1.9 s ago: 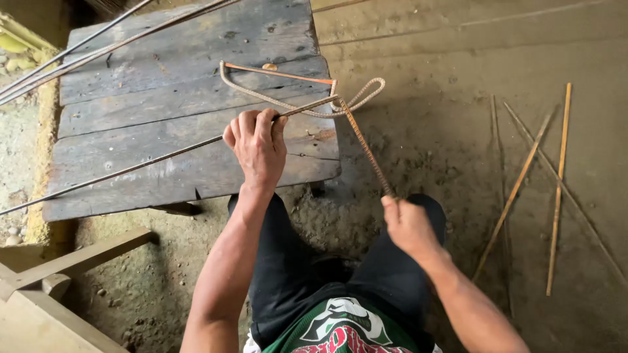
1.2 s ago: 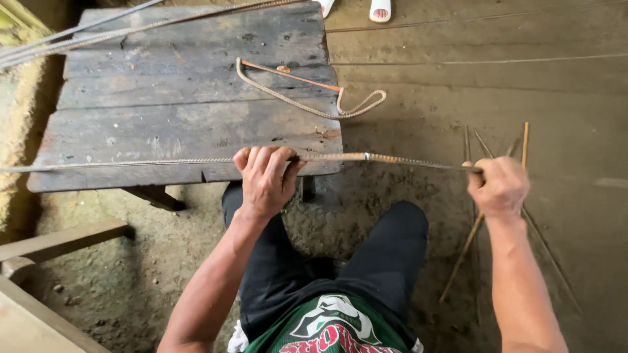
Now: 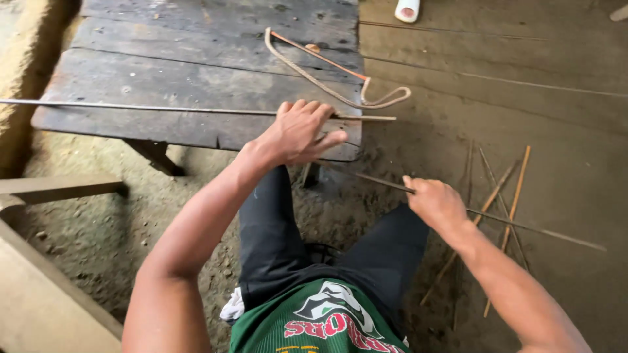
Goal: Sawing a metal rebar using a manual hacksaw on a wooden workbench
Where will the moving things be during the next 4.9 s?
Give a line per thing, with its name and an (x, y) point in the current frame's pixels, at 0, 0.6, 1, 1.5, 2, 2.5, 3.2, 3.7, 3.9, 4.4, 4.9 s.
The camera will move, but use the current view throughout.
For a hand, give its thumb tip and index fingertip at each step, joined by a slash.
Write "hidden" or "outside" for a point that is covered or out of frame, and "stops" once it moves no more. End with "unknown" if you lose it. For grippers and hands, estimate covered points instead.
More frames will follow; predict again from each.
long ribbed steel rebar: (196, 110) (244, 127) (217, 130) (210, 134) (225, 121) (219, 124) (236, 119) (248, 126) (252, 129) (255, 137) (254, 131)
short rusty rebar piece: (461, 208) (432, 171) (439, 166) (376, 171) (340, 170) (347, 155) (270, 142) (285, 134) (288, 136) (293, 149) (297, 140)
left hand: (343, 139)/(330, 115) (308, 158)/(301, 137) (308, 158)/(295, 143) (296, 152)/(300, 145) (278, 135)/(309, 117) (310, 143)/(301, 129) (345, 136)/(323, 136) (390, 152)/(384, 157) (398, 154)/(390, 159) (410, 176)/(391, 171) (412, 171)/(407, 156)
right hand: (408, 185)/(416, 194) (339, 158)/(346, 156) (499, 224)/(466, 198) (507, 204)/(485, 192) (433, 195)/(419, 180) (395, 160)/(380, 152) (454, 167)/(452, 160) (444, 159)/(442, 151) (444, 160)/(446, 153) (438, 178)/(447, 169) unknown

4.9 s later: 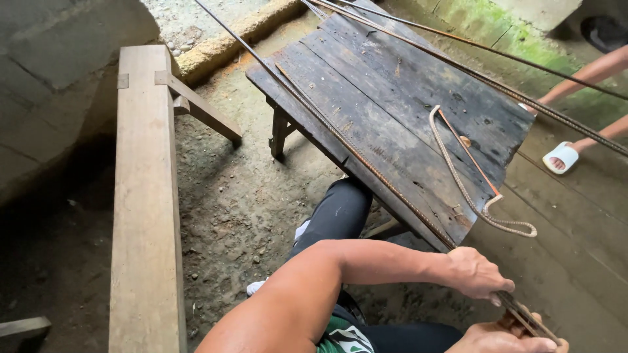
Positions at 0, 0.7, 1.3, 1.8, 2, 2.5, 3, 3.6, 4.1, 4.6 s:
long ribbed steel rebar: (373, 171) (391, 188) (390, 189) (382, 192) (382, 193) (389, 196) (391, 197) (387, 193) (402, 199) (396, 199)
short rusty rebar piece: (402, 201) (395, 186) (402, 189) (389, 189) (390, 190) (396, 194) (397, 195) (409, 217) (457, 249) (480, 281)
left hand: (500, 303)/(501, 286) (497, 294)/(495, 293) (474, 282)/(477, 274) (461, 289)/(472, 273) (465, 293)/(462, 271) (473, 301)/(456, 270) (475, 303)/(460, 271) (486, 303)/(463, 280) (418, 229)/(435, 216) outside

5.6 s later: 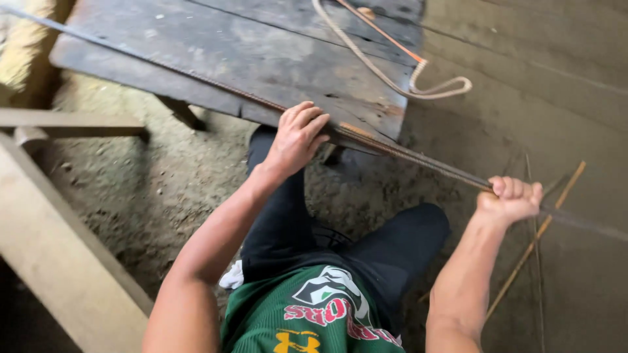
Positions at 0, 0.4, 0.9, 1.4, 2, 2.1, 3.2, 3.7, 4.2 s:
long ribbed steel rebar: (314, 123) (389, 148) (432, 163) (444, 153) (345, 104) (345, 105) (348, 102) (335, 93) (344, 104)
short rusty rebar piece: (491, 186) (496, 188) (507, 194) (543, 195) (509, 143) (509, 144) (512, 146) (485, 137) (515, 149)
left hand: (329, 136)/(328, 115) (376, 156)/(386, 125) (415, 168)/(395, 154) (434, 161)/(411, 154) (461, 135)/(440, 128) (463, 134)/(442, 128) (372, 118)/(370, 100) (381, 111)/(380, 104) (375, 119)/(380, 104)
right hand: (534, 184)/(523, 204) (556, 184)/(534, 201) (584, 195)/(550, 212) (620, 205)/(576, 207) (588, 158)/(548, 158) (587, 156)/(549, 156) (563, 156)/(531, 156) (559, 154)/(537, 153) (563, 156)/(536, 160)

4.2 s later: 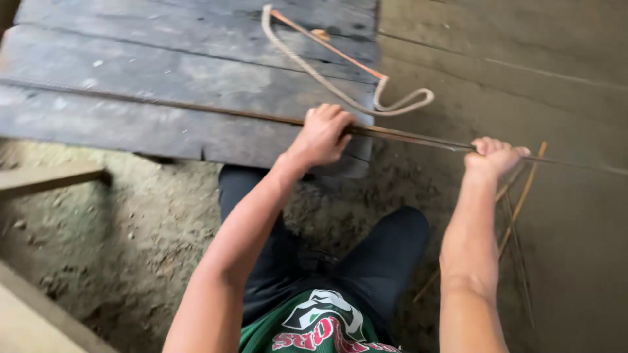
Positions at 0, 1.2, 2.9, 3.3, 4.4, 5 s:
hacksaw with bent rebar frame and orange blade: (339, 67) (339, 67) (339, 67) (339, 67) (383, 157) (375, 164)
long ribbed steel rebar: (314, 124) (343, 129) (326, 123) (268, 111) (322, 127) (317, 129)
short rusty rebar piece: (486, 150) (490, 152) (484, 218) stops
right hand: (529, 148)/(506, 154) (531, 153)/(501, 158) (477, 195)/(470, 194) (404, 118)/(402, 87) (375, 219)/(368, 234) (367, 227)/(361, 244)

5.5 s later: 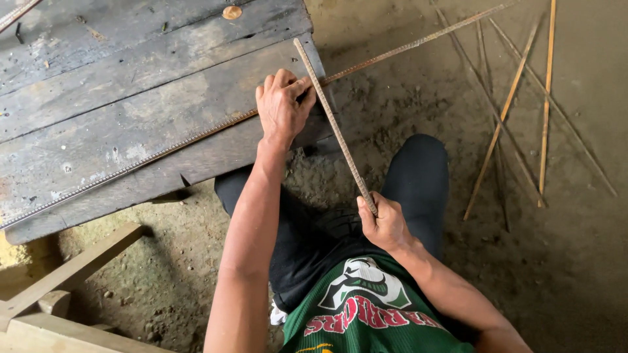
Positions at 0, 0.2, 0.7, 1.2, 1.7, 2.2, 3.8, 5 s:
hacksaw with bent rebar frame and orange blade: (337, 129) (340, 124) (344, 132) (322, 79) (342, 131) (335, 99) (316, 63) (364, 98)
long ribbed steel rebar: (275, 105) (276, 102) (274, 104) (263, 108) (260, 111) (253, 114) (239, 113) (307, 92)
left hand: (314, 92)/(308, 90) (313, 91)/(309, 89) (314, 91)/(310, 88) (270, 109)/(265, 101) (274, 108)/(269, 105) (276, 108)/(269, 106) (295, 93)/(279, 95) (292, 103)/(275, 99)
right hand: (362, 200)/(368, 215) (364, 191)/(371, 208) (368, 198)/(373, 214) (347, 150)/(348, 170) (363, 189)/(368, 206) (355, 158)/(357, 177) (361, 109)/(370, 143) (389, 181)/(389, 193)

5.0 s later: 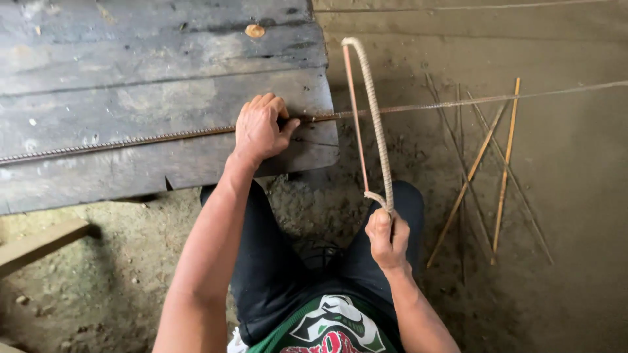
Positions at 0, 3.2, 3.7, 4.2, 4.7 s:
hacksaw with bent rebar frame and orange blade: (371, 135) (377, 158) (373, 166) (350, 105) (351, 82)
long ribbed steel rebar: (314, 118) (283, 120) (275, 124) (284, 123) (289, 121)
right hand: (378, 217)/(375, 229) (400, 228)/(388, 231) (389, 239)/(384, 254) (386, 168)/(375, 199) (367, 139)/(363, 161)

